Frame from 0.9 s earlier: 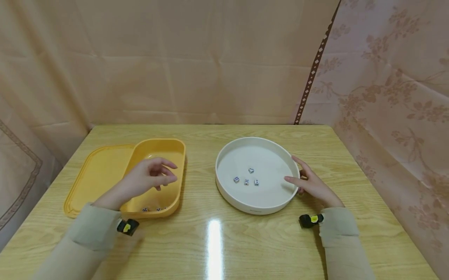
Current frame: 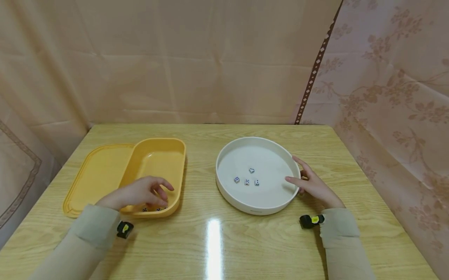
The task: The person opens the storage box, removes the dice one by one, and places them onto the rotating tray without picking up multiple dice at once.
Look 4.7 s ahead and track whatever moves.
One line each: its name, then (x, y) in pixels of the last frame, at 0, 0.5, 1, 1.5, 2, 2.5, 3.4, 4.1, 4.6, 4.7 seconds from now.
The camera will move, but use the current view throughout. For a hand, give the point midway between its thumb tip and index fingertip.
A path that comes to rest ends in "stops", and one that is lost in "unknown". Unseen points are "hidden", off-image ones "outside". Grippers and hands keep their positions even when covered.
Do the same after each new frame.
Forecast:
small white die with blue pips: (159, 209) (159, 209) (159, 209) (161, 210) (161, 209) (163, 204) (162, 181) (173, 168) (191, 167) (194, 167)
left hand: (172, 198) (162, 206) (159, 208) (162, 210) (163, 211) (165, 206) (164, 183) (175, 170) (193, 170) (196, 170)

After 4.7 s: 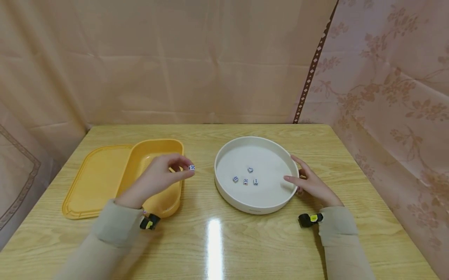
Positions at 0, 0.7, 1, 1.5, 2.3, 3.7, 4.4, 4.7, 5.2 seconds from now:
small white die with blue pips: (192, 167) (210, 168) (216, 167) (221, 158) (228, 150) (243, 163) (242, 162) (242, 162) (247, 167)
left hand: (194, 170) (212, 170) (218, 169) (223, 159) (230, 152) (244, 164) stops

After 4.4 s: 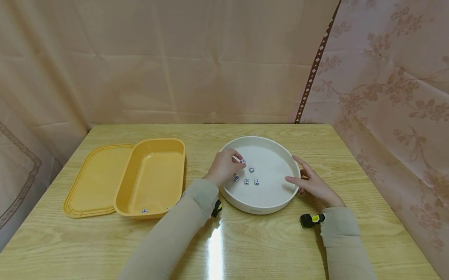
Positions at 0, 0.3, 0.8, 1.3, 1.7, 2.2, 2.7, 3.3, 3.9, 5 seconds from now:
left hand: (245, 163) (245, 163) (245, 162) (245, 156) (245, 154) (237, 154) (217, 158) (195, 161) (182, 174) (171, 194)

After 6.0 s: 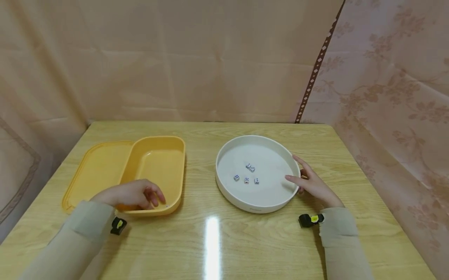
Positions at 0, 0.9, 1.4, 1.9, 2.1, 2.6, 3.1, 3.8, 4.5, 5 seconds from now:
small white die with blue pips: hidden (147, 209) (149, 207) (153, 202) (154, 196) (160, 182) (168, 175) (182, 170) (200, 168) (212, 164)
left hand: (157, 207) (152, 209) (152, 209) (157, 205) (159, 199) (166, 184) (173, 178) (187, 174) (205, 171) (216, 166)

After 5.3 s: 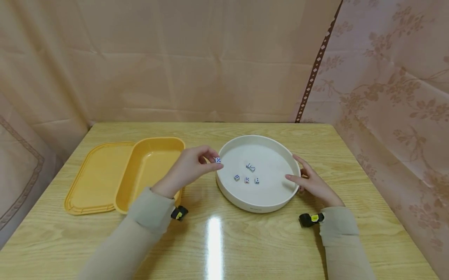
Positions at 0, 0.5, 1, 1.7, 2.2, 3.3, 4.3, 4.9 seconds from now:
small white die with blue pips: (218, 160) (228, 155) (233, 151) (242, 154) (244, 156) (240, 153) (240, 161) (240, 161)
left hand: (222, 162) (232, 157) (237, 152) (246, 155) (248, 158) (244, 155) (245, 151) (246, 143)

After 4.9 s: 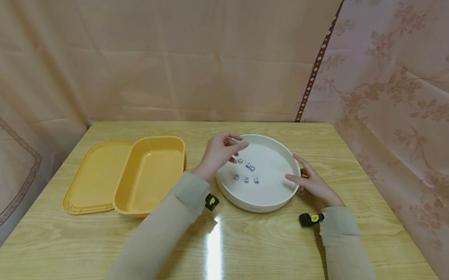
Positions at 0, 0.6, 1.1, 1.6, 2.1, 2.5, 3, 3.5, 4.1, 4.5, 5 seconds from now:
left hand: (246, 142) (242, 139) (220, 142) (199, 155) (181, 174) (175, 188) (171, 202) (168, 208) (157, 210) (148, 211) (162, 208)

